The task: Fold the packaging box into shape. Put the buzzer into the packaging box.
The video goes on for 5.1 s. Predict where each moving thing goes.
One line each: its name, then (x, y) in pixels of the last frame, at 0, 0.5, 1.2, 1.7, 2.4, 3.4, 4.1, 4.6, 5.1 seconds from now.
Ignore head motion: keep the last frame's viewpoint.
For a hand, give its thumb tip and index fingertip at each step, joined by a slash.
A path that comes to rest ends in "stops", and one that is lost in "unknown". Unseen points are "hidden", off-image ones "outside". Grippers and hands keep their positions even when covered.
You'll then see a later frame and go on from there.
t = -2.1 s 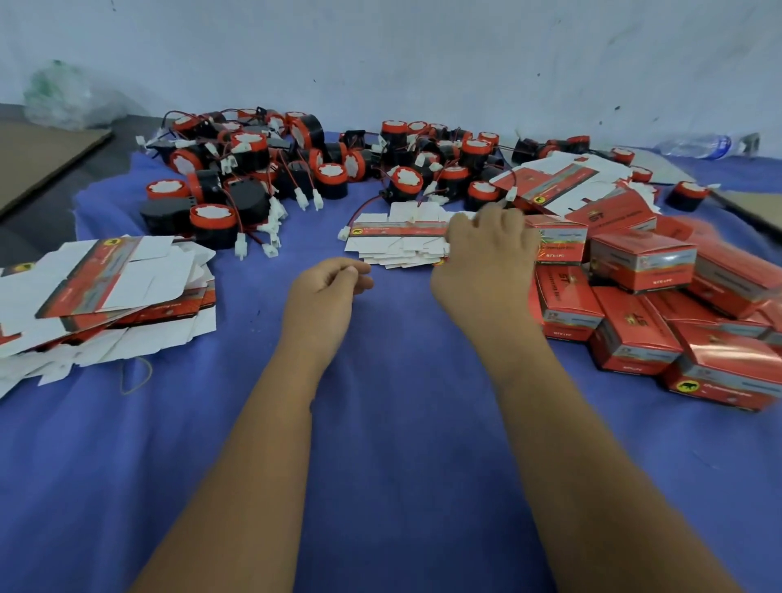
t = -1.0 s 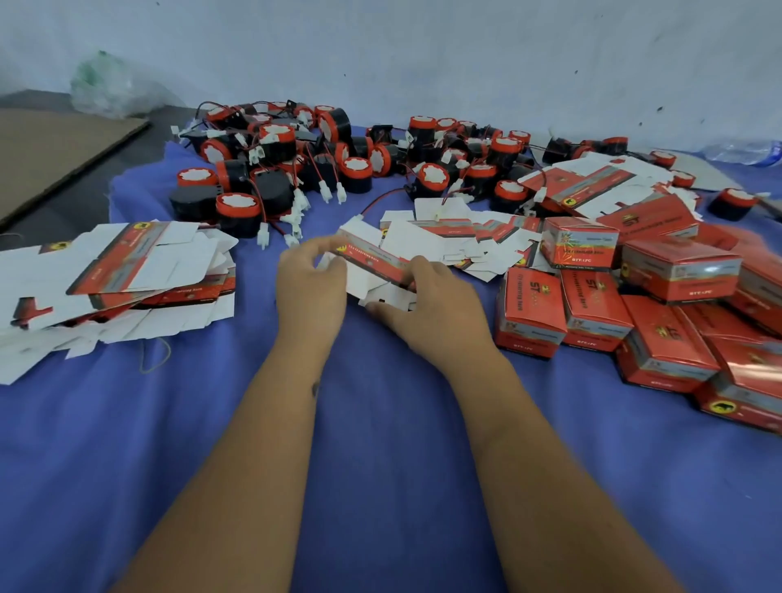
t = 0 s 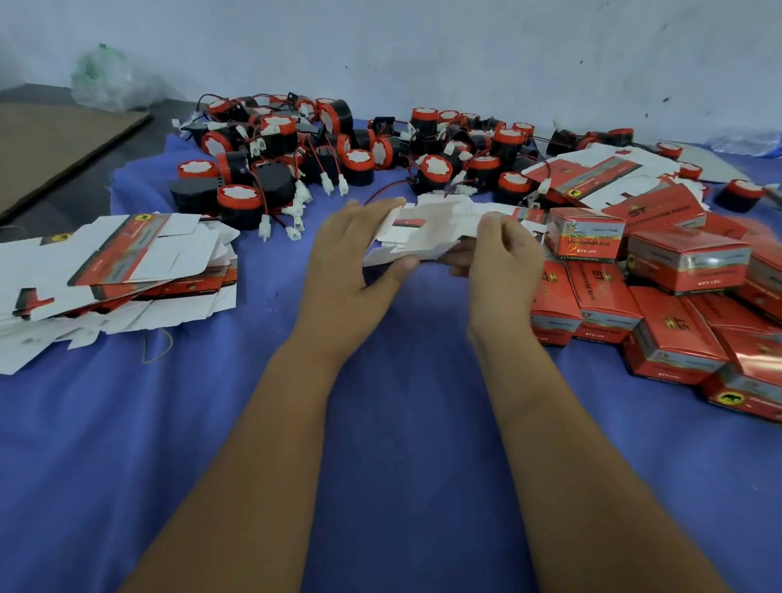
red and white packaging box: (428, 232) (402, 238) (406, 249) (401, 249) (393, 264) (400, 245) (214, 202) (225, 206) (235, 210)
red and black buzzer: (240, 205) (240, 205) (240, 205) (240, 205) (240, 205) (240, 205) hidden hidden (355, 209)
left hand: (412, 254)/(400, 200) (414, 238)/(376, 201) (362, 202)/(397, 191) (375, 226)/(383, 200) (355, 235)/(378, 232) (384, 220)/(371, 184) (231, 215)/(198, 227) unknown
right hand: (487, 222)/(462, 236) (423, 211)/(426, 187) (418, 232)/(427, 206) (432, 216)/(410, 211) (419, 244)/(402, 232) (428, 230)/(431, 222) (328, 274)/(329, 233) unknown

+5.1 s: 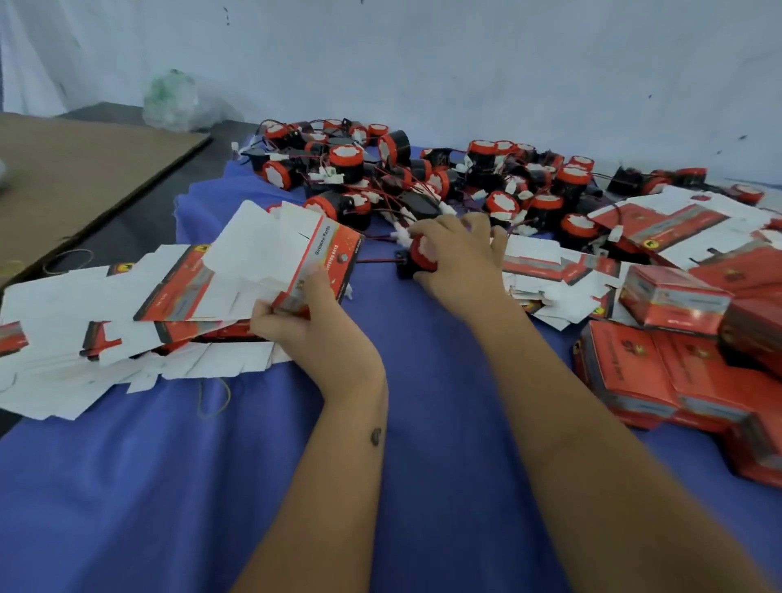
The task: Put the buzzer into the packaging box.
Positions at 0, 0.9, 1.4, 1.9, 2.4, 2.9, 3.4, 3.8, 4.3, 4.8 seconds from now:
red and white packaging box: (303, 260) (427, 279) (429, 283) (439, 287) (441, 296) (438, 312) (441, 312) (447, 312) stops
red and black buzzer: (418, 256) (496, 318) (488, 299) (464, 308) (450, 322) (430, 320) (436, 322) (443, 326) (442, 324) (448, 329)
left hand: (312, 272)/(276, 287) (463, 307)/(405, 275) (462, 320)/(416, 273) (475, 325)/(424, 273) (444, 299)/(438, 262) (421, 297)/(410, 256) (434, 297)/(425, 257) (446, 300)/(425, 252) (445, 301)/(427, 256) (450, 303)/(436, 263)
right hand: (419, 269)/(410, 226) (492, 259)/(489, 273) (441, 291)/(473, 249) (460, 286)/(458, 262) (461, 287)/(462, 316) (497, 280)/(474, 277) (465, 262)/(464, 252) (466, 267)/(458, 253) (468, 277)/(461, 254) (471, 298)/(467, 275)

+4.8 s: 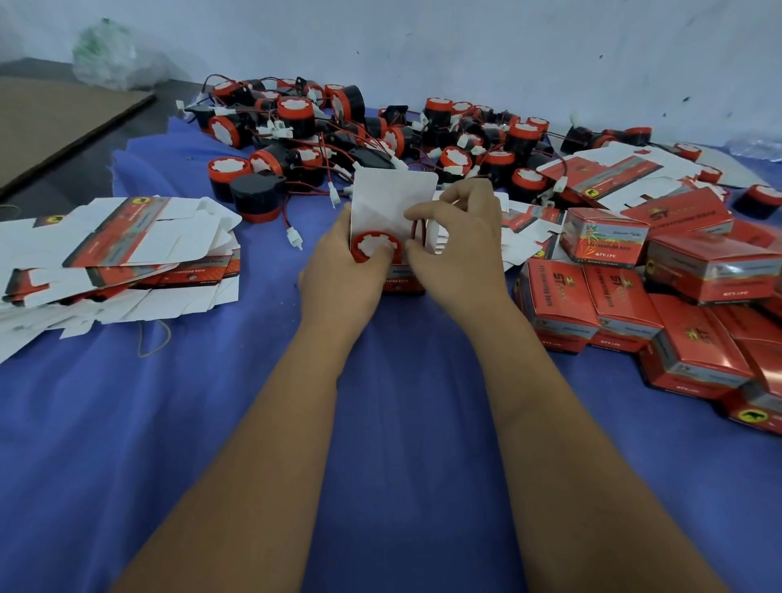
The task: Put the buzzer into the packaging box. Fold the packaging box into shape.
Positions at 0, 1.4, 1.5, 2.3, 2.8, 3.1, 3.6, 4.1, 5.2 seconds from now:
red and white packaging box: (393, 254) (396, 260) (397, 256) (399, 256) (396, 253) (407, 252) (570, 249) (646, 265) (646, 265)
red and white packaging box: (465, 213) (465, 213) (465, 213) (465, 213) (465, 213) (465, 213) (465, 213) (465, 213) (399, 250)
left hand: (390, 239)/(379, 205) (371, 236)/(390, 219) (390, 256)/(389, 221) (384, 244)/(396, 224) (388, 257)/(394, 247) (387, 262)/(406, 245) (387, 259)/(409, 260) (384, 267)/(407, 268) (356, 265)/(371, 240)
right hand: (414, 239)/(410, 216) (419, 263)/(399, 232) (417, 257)/(400, 228) (413, 249)/(410, 236) (417, 249)/(416, 256) (395, 274)/(406, 242) (556, 252)/(584, 225) (497, 257)/(497, 215) (385, 283)/(409, 261)

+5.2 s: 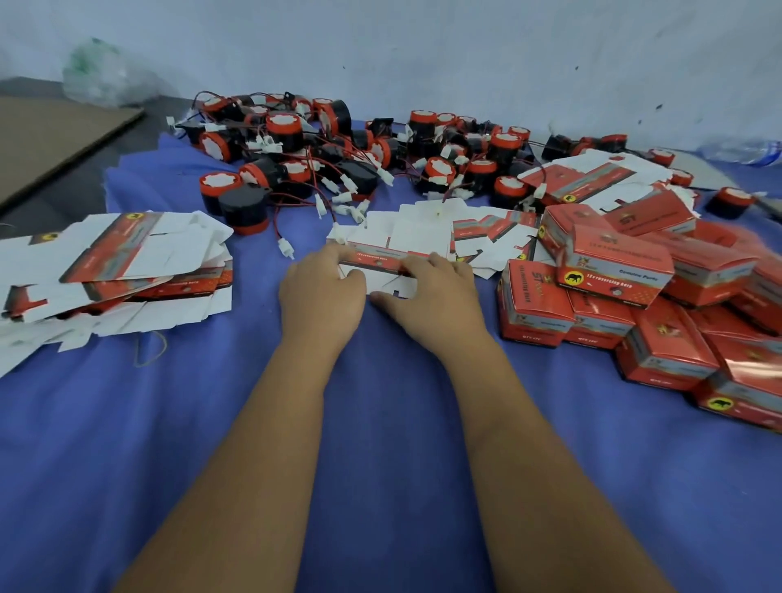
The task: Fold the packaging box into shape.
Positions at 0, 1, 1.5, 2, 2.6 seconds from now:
red and white packaging box: (385, 258) (422, 233) (376, 232) (385, 246) (388, 244)
left hand: (345, 273)/(359, 249) (393, 244)/(376, 188) (366, 210)/(344, 174) (367, 216)/(365, 203) (354, 221)/(362, 202)
right hand: (374, 289)/(396, 268) (469, 227)/(446, 237) (396, 219)/(402, 206) (396, 229)/(395, 219) (442, 210)/(406, 202)

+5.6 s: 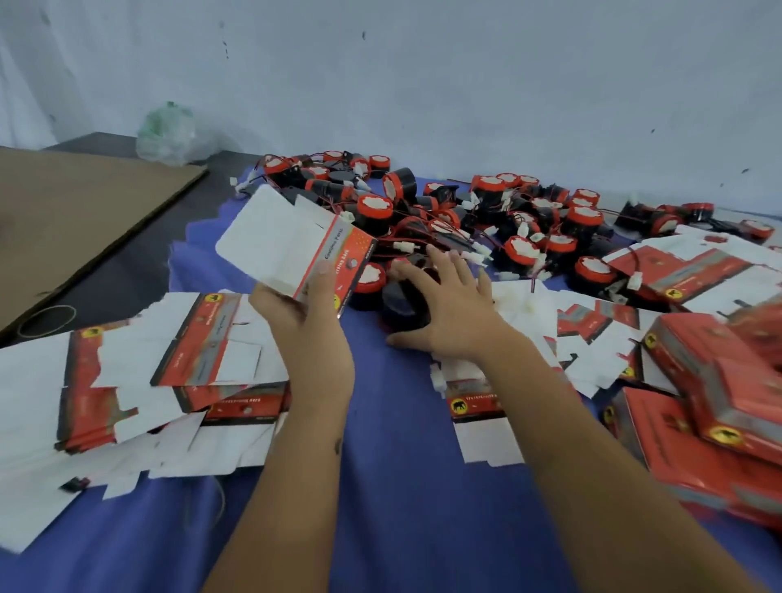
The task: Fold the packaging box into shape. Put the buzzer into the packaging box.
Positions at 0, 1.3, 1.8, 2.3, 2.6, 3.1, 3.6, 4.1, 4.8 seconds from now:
red and white packaging box: (315, 254) (354, 274) (500, 341) (459, 344) (471, 350) (460, 344) (478, 378) (484, 375) (484, 378)
red and black buzzer: (406, 301) (537, 345) (728, 387) (545, 393) (521, 394) (497, 393) (494, 402) (499, 411) (501, 412)
left hand: (320, 267)/(292, 260) (356, 272)/(326, 272) (508, 344)/(475, 336) (469, 389)/(448, 331) (454, 389)/(452, 325) (441, 366)/(447, 310) (446, 350)/(454, 320) (478, 367)/(471, 325) (484, 372)/(486, 350)
right hand: (386, 335)/(395, 258) (467, 333)/(516, 293) (603, 331)/(685, 309) (495, 380)/(476, 317) (467, 381)/(481, 329) (470, 372)/(461, 351) (540, 332)/(569, 295) (524, 333)/(582, 291) (529, 334)/(620, 284)

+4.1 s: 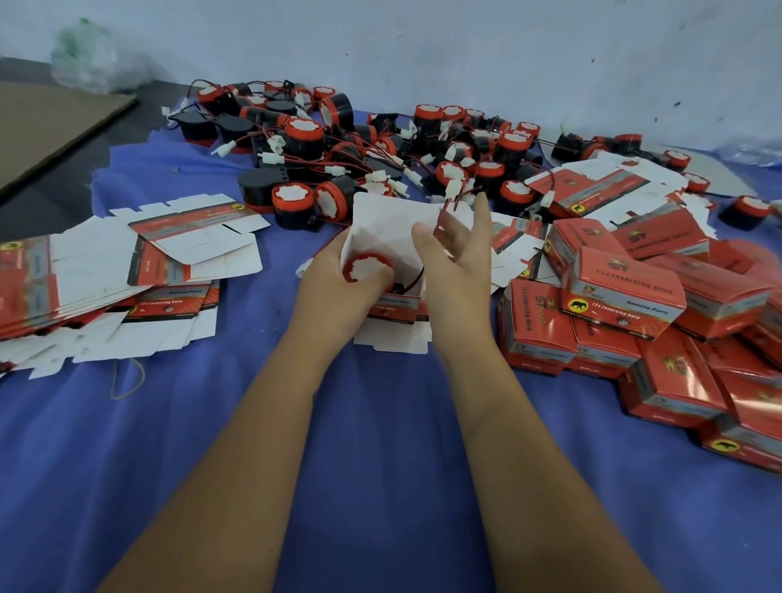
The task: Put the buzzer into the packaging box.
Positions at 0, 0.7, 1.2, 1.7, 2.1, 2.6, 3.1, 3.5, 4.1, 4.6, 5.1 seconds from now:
red and white packaging box: (391, 271) (390, 272) (375, 265) (385, 268) (379, 267) (377, 266) (369, 264) (367, 264) (378, 266) stops
red and black buzzer: (368, 270) (370, 271) (354, 266) (368, 272) (357, 268) (358, 267) (352, 265) (354, 264) (359, 262) (360, 263) (366, 268)
left hand: (384, 263)/(379, 227) (389, 267)/(390, 248) (374, 251)/(365, 237) (386, 260)/(386, 236) (376, 255)/(368, 235) (375, 254)/(356, 236) (368, 253)/(341, 238) (376, 227)/(351, 233) (397, 241)/(358, 237) (393, 254)/(360, 227) (403, 262)/(364, 234)
right hand: (419, 227)/(476, 192) (416, 223)/(493, 175) (405, 242)/(380, 240) (410, 245)/(417, 211) (397, 252)/(391, 230) (397, 243)/(401, 239) (416, 276)/(395, 259) (402, 270)/(387, 274) (407, 252)/(405, 233) (397, 258)/(389, 228) (404, 257)/(393, 236)

